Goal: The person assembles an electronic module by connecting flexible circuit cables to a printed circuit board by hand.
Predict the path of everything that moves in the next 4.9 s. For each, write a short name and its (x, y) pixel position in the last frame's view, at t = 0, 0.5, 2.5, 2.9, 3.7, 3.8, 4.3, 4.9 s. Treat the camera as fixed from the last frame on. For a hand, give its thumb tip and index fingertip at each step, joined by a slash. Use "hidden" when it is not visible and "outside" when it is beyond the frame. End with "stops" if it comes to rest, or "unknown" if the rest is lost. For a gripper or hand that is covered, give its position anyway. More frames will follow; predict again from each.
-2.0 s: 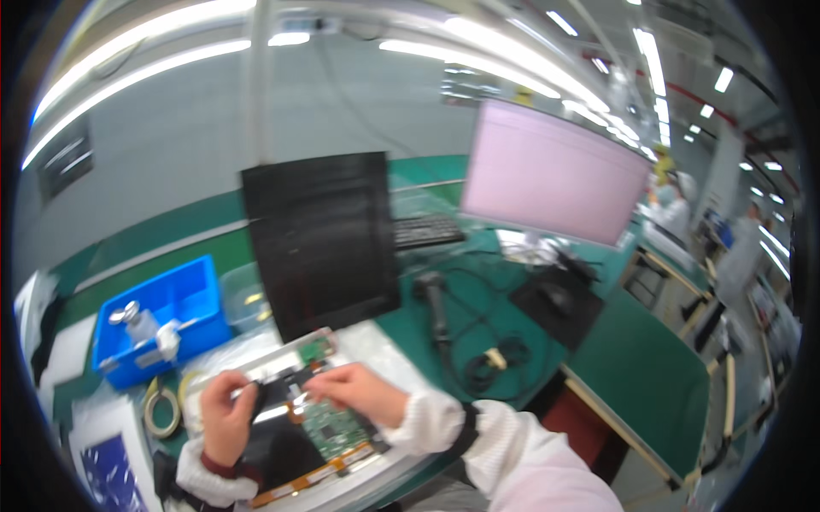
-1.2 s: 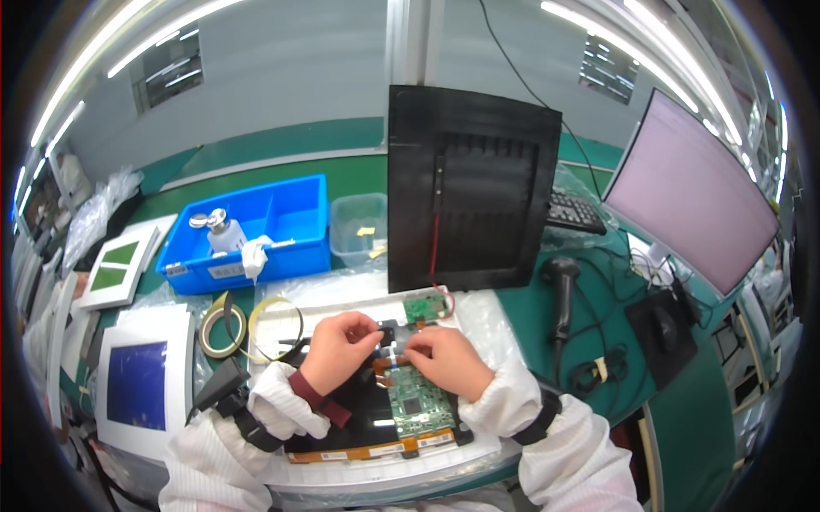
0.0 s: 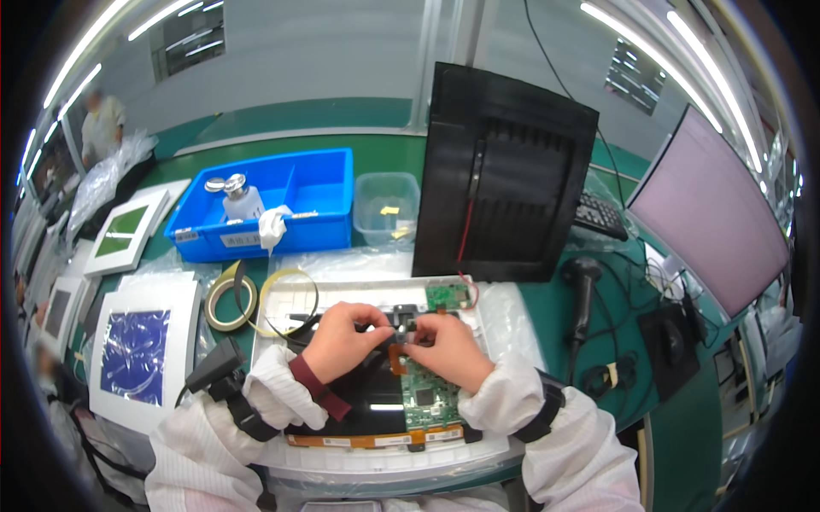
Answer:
white flat ribbon cable with blue tip: (401, 335) (404, 337) (408, 348) stops
curled black tape strip with yellow backing: (288, 303) (288, 303) (289, 307) (289, 307) (308, 309) (307, 310) (305, 306) (299, 293)
left hand: (389, 333)/(384, 331) (390, 335)/(384, 336) (399, 350)/(396, 346) (399, 351)/(396, 347) (398, 352)/(398, 348) (398, 352)/(398, 348) (397, 352)/(394, 344) (401, 344)/(382, 324)

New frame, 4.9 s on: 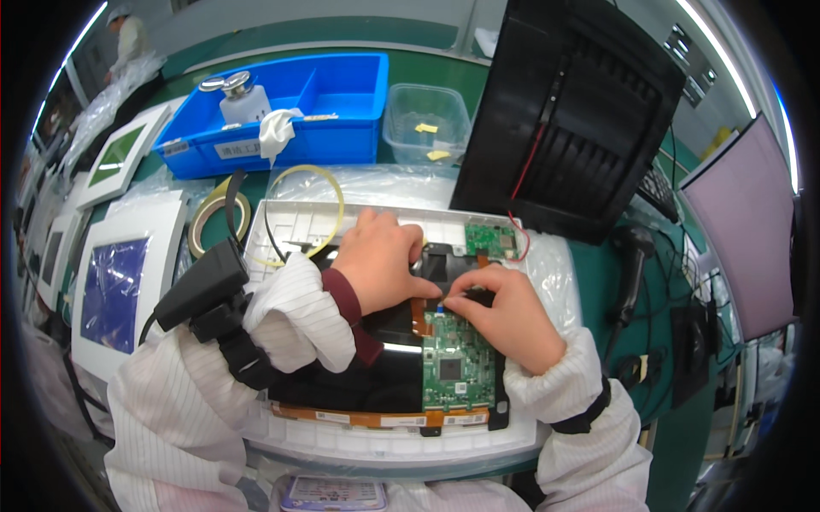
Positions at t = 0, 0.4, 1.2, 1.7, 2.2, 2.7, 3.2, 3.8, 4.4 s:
white flat ribbon cable with blue tip: (441, 305) (445, 308) (446, 308) (442, 308) (441, 308) (446, 301) (444, 291) (451, 275) hidden
left hand: (426, 292)/(405, 264) (415, 280)/(436, 274) (395, 292)/(434, 285) (391, 300)/(431, 305) (397, 302)/(430, 310) (406, 295)/(429, 298) (440, 280)/(437, 274) (444, 283)/(443, 274) (400, 263)/(395, 260)
right hand: (449, 305)/(454, 298) (454, 307)/(460, 301) (459, 315)/(461, 307) (458, 311)/(459, 304) (453, 305)/(456, 299) (450, 297)/(460, 299) (457, 281)/(464, 272) (457, 283)/(452, 268) (420, 268)/(418, 262)

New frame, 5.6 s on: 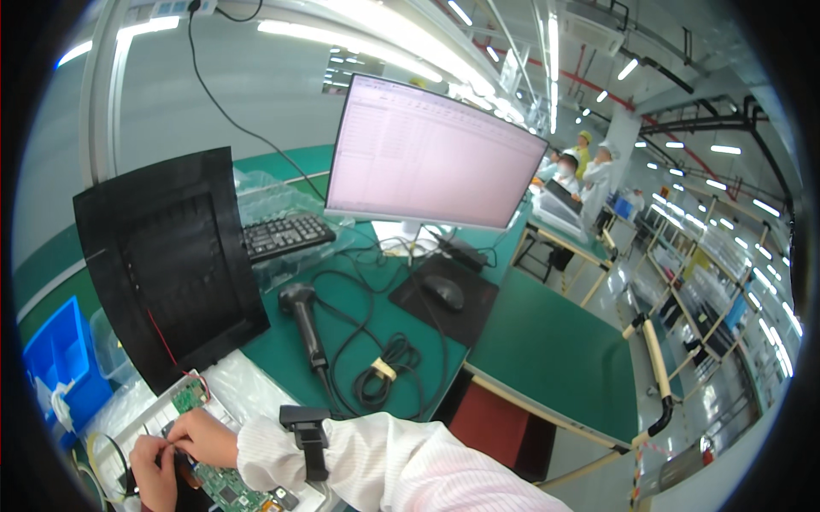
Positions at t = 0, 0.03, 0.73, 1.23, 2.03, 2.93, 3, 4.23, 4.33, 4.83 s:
left hand: (167, 452)/(164, 451) (167, 453)/(164, 451) (169, 451)/(165, 451) (181, 450)/(179, 447) stops
right hand: (177, 445)/(174, 442) (177, 445)/(174, 442) (179, 447)/(175, 443) (187, 445)/(181, 441) stops

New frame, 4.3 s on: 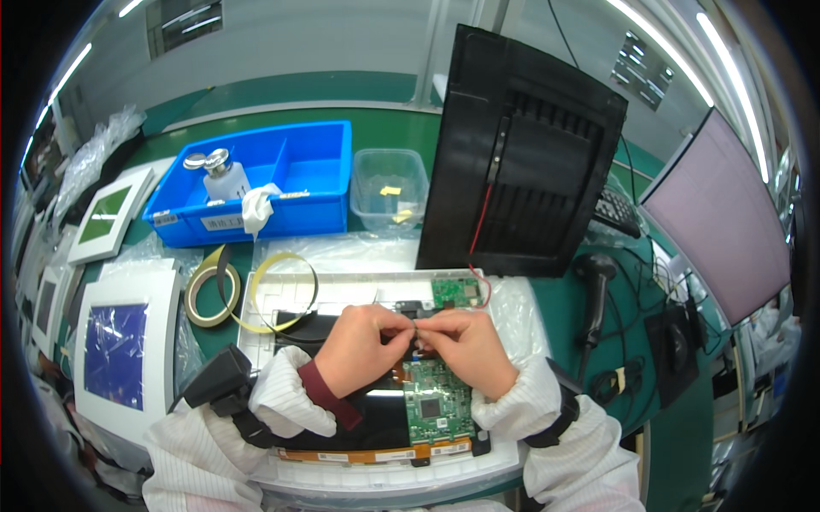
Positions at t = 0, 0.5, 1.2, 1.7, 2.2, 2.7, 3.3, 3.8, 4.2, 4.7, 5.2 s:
left hand: (408, 335)/(410, 331) (407, 333)/(407, 328) (408, 332)/(407, 326) (410, 333)/(408, 330) (375, 255)/(373, 253) (353, 183)/(363, 181) (398, 320)/(388, 318) (400, 324)/(394, 321) (402, 313)/(396, 307) (399, 316)/(394, 310) (388, 313)/(393, 308)
right hand: (422, 334)/(413, 327) (423, 330)/(413, 322) (420, 330)/(411, 322) (417, 332)/(410, 324) (419, 327)/(410, 320) (406, 331)/(400, 324) (405, 334)/(403, 324) (407, 330)/(405, 322) (424, 312)/(420, 301) (421, 313)/(417, 305) (420, 312)/(416, 307)

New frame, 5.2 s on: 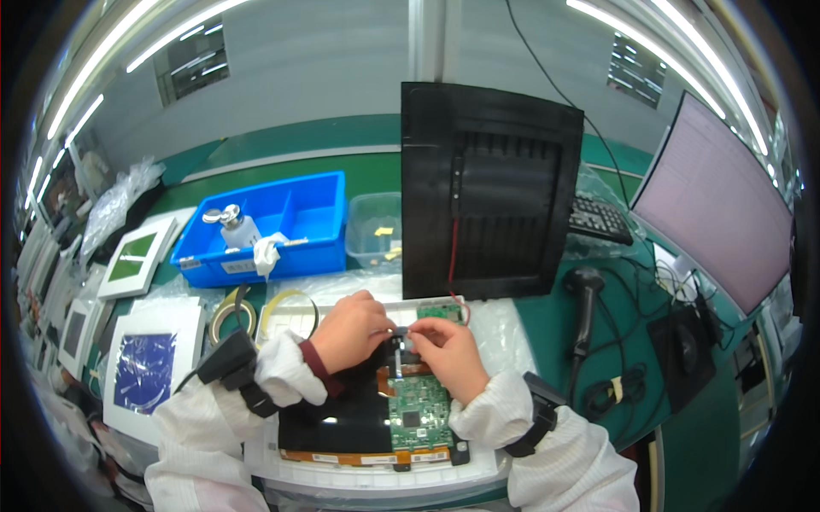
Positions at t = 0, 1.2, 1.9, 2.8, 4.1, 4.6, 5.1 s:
left hand: (384, 339)/(388, 334) (366, 352)/(380, 340) (369, 359)/(380, 346) (364, 362)/(379, 348) (374, 362)/(390, 353) (371, 359)/(386, 353) (373, 359)/(397, 347)
right hand: (411, 337)/(408, 332) (388, 326)/(388, 323) (387, 329)/(387, 326) (386, 331)/(383, 329) (410, 340)/(405, 338) (409, 341)/(405, 338) unknown

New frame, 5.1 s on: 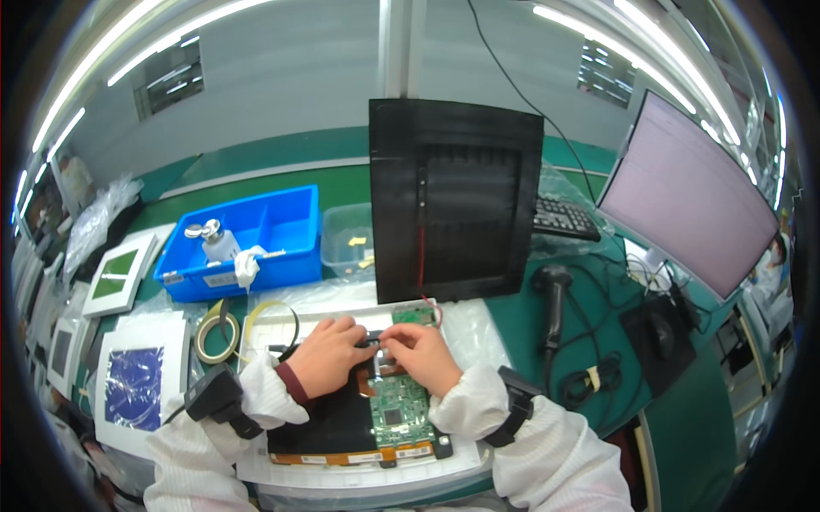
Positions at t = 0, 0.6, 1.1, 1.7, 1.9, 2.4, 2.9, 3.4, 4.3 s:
white flat ribbon cable with blue tip: (379, 362) (380, 361) (379, 365) (365, 365) (362, 362) (364, 361) (371, 360) (371, 362) (367, 367)
left hand: (350, 364)/(372, 351) (349, 360)/(375, 350) (278, 309)/(291, 304) (333, 341)/(326, 340) (319, 346)/(316, 346) (351, 365)/(351, 367) (363, 364)/(363, 366) (366, 367)/(367, 375) (368, 376)/(368, 379)

